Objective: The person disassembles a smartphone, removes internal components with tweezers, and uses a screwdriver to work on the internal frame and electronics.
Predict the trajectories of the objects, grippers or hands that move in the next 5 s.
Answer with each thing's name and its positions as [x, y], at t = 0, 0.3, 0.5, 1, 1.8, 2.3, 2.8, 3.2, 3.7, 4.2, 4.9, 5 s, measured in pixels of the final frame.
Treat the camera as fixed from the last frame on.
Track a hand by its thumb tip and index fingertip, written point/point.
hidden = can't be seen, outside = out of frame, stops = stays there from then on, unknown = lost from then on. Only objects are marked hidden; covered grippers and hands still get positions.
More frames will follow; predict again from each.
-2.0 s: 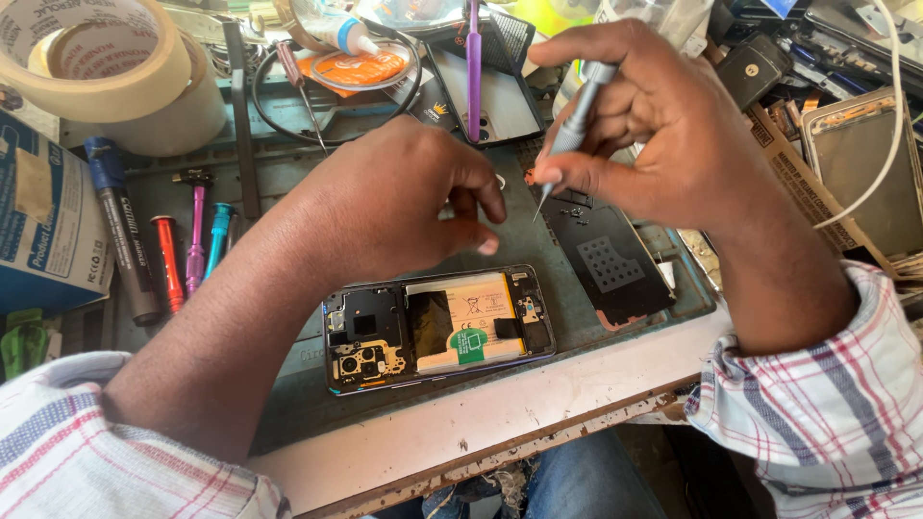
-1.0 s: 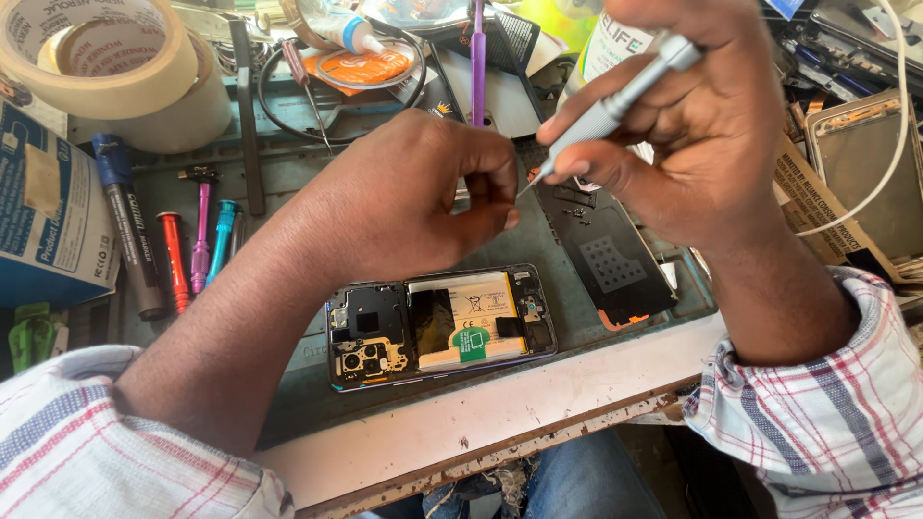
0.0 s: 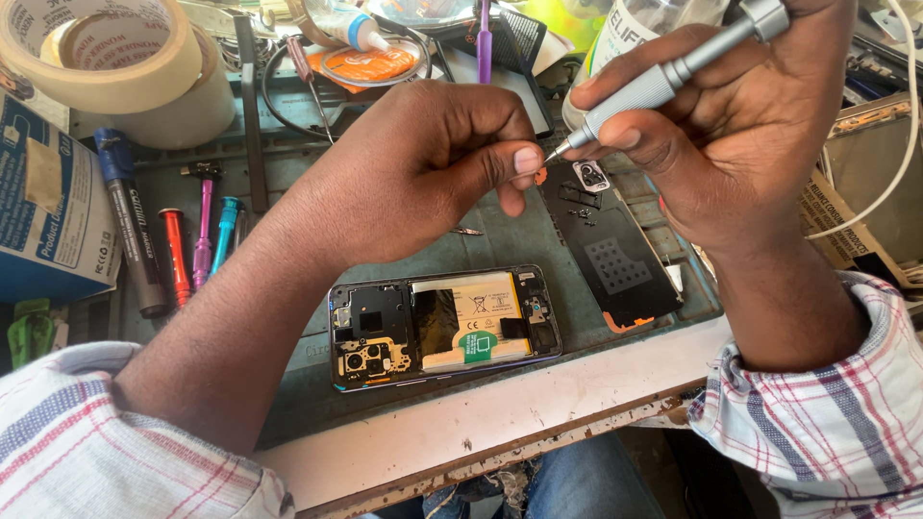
gray precision screwdriver: [656, 87] [658, 81] [660, 78] [662, 63] [622, 87] [607, 98] [590, 124] [560, 161] [503, 228] [492, 240] [483, 240] [491, 238]
opened smartphone with exposed battery: [444, 327] [444, 327] [444, 327] [444, 327] [444, 327] [444, 327] [447, 322] [504, 307] stops
tiny black screw: [542, 164] [536, 164] [535, 161] [546, 152] [541, 174] [516, 199] [508, 212] [491, 236] hidden hidden hidden hidden
left hand: [543, 156]/[520, 180] [542, 148]/[525, 182] [542, 147]/[519, 188] [548, 157]/[519, 174] [540, 185]/[516, 190] [392, 278]/[345, 239] [361, 305]/[322, 287] [411, 286]/[392, 270] [417, 349]/[395, 274] [415, 345]/[395, 273] [418, 346]/[391, 286] [417, 348]/[394, 281]
right hand: [618, 117]/outside [621, 110]/outside [624, 104]/outside [636, 86]/outside [598, 125]/outside [581, 138]/outside [569, 155]/[612, 6] [544, 199]/[570, 53] [495, 266]/[468, 166] [493, 274]/[460, 179] [489, 271]/[447, 168] [483, 271]/[450, 181]

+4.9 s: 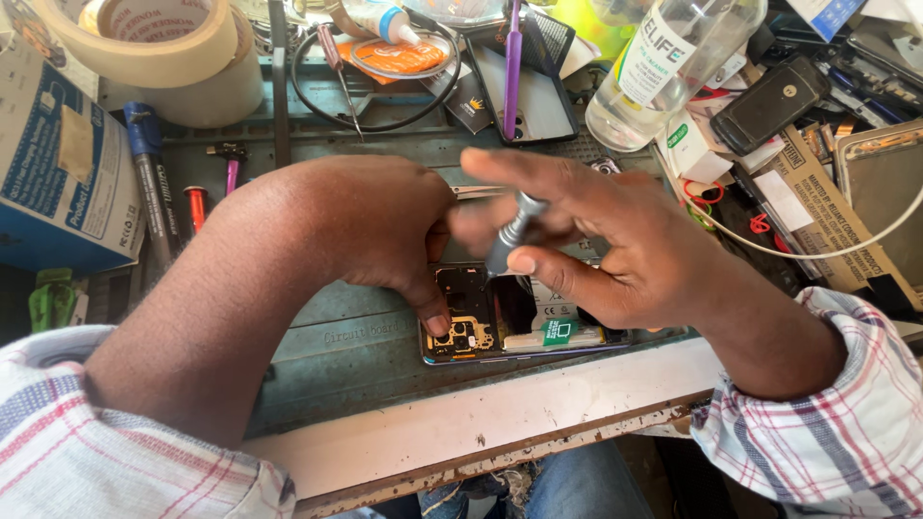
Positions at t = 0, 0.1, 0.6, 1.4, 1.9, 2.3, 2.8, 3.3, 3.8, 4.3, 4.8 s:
gray precision screwdriver: [511, 236] [517, 235] [516, 233] [521, 234] [521, 245] [515, 244] [620, 141] [605, 140] [609, 138] [595, 173] [616, 154]
tiny black screw: hidden hidden hidden hidden hidden hidden hidden hidden hidden [553, 265] [528, 243]
left hand: [432, 339]/[408, 277] [431, 341]/[411, 272] [431, 342]/[406, 274] [435, 341]/[407, 278] [434, 341]/[406, 277] [431, 340]/[407, 279] [427, 339]/[408, 265] [431, 338]/[406, 267] [429, 340]/[404, 267] [490, 290]/[479, 230] [528, 284]/[535, 240]
right hand: [513, 268]/[481, 162] [506, 269]/[482, 175] [508, 267]/[479, 162] [502, 283]/[473, 177] [517, 281]/[484, 179] [507, 283]/[475, 185] [594, 172]/[602, 37] [594, 168]/[568, 69] [596, 167]/[574, 69] [586, 204]/[577, 91] [602, 184]/[639, 83]

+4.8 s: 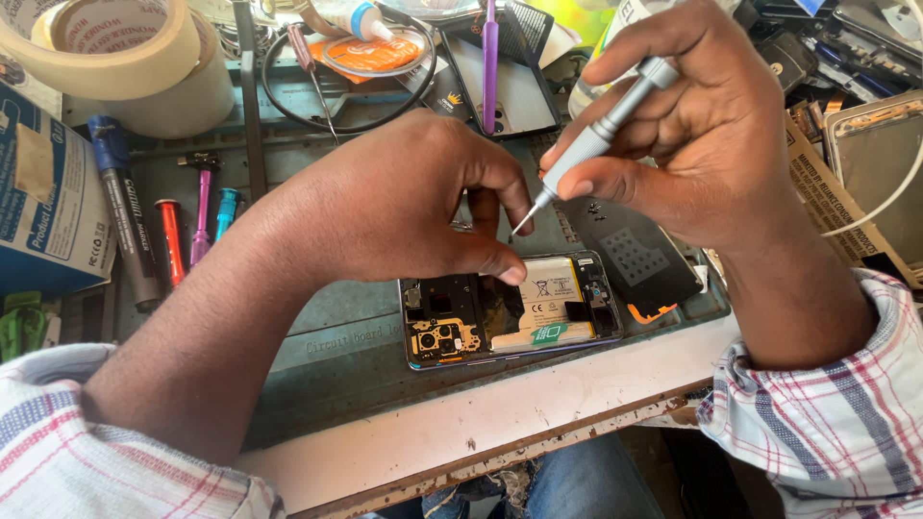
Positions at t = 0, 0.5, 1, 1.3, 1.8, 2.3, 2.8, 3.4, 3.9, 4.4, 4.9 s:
gray precision screwdriver: [594, 140] [619, 106] [625, 96] [628, 94] [625, 99] [605, 117] [601, 117] [596, 133] [563, 140] [548, 156] [541, 170]
tiny black screw: [512, 235] [518, 196] [517, 179] [518, 173] [519, 180] [513, 192] hidden hidden [503, 211] [499, 218] [500, 228]
left hand: [514, 276]/[519, 232] [510, 221]/[512, 207] [508, 200]/[510, 188] [509, 196]/[514, 178] [498, 198]/[500, 181] [489, 201]/[496, 191] [496, 209]/[500, 200] [495, 216]/[498, 208] [482, 222]/[482, 214] [485, 234]/[481, 222] [488, 237]/[482, 226]
right hand: [582, 171]/[611, 66] [601, 131]/[655, 28] [605, 121]/[663, 36] [606, 119]/[664, 34] [597, 128]/[661, 30] [574, 148]/[626, 25] [574, 161]/[615, 37] [567, 176]/[587, 91] [557, 190]/[553, 156] [559, 192]/[556, 188] [556, 208]/[555, 200]

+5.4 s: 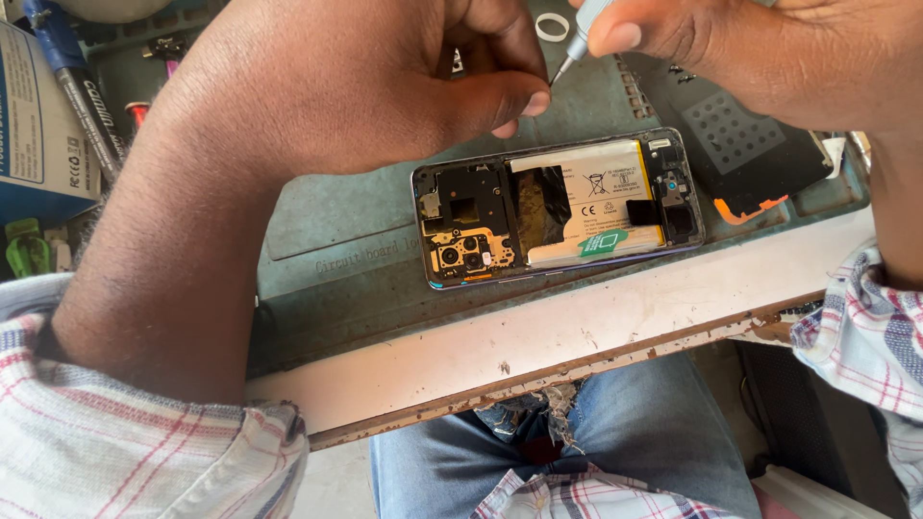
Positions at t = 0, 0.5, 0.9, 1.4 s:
gray precision screwdriver: [591, 14] [592, 14] [643, 9] [570, 139]
tiny black screw: [551, 85] [553, 86] [550, 151] [527, 222]
left hand: [531, 102]/[526, 88] [525, 90]/[529, 78] [439, 136]/[413, 115] [426, 168]/[405, 134]
right hand: [620, 54]/[618, 56] [632, 53]/[617, 58] [633, 98]/[621, 64] [552, 192]/[534, 24]

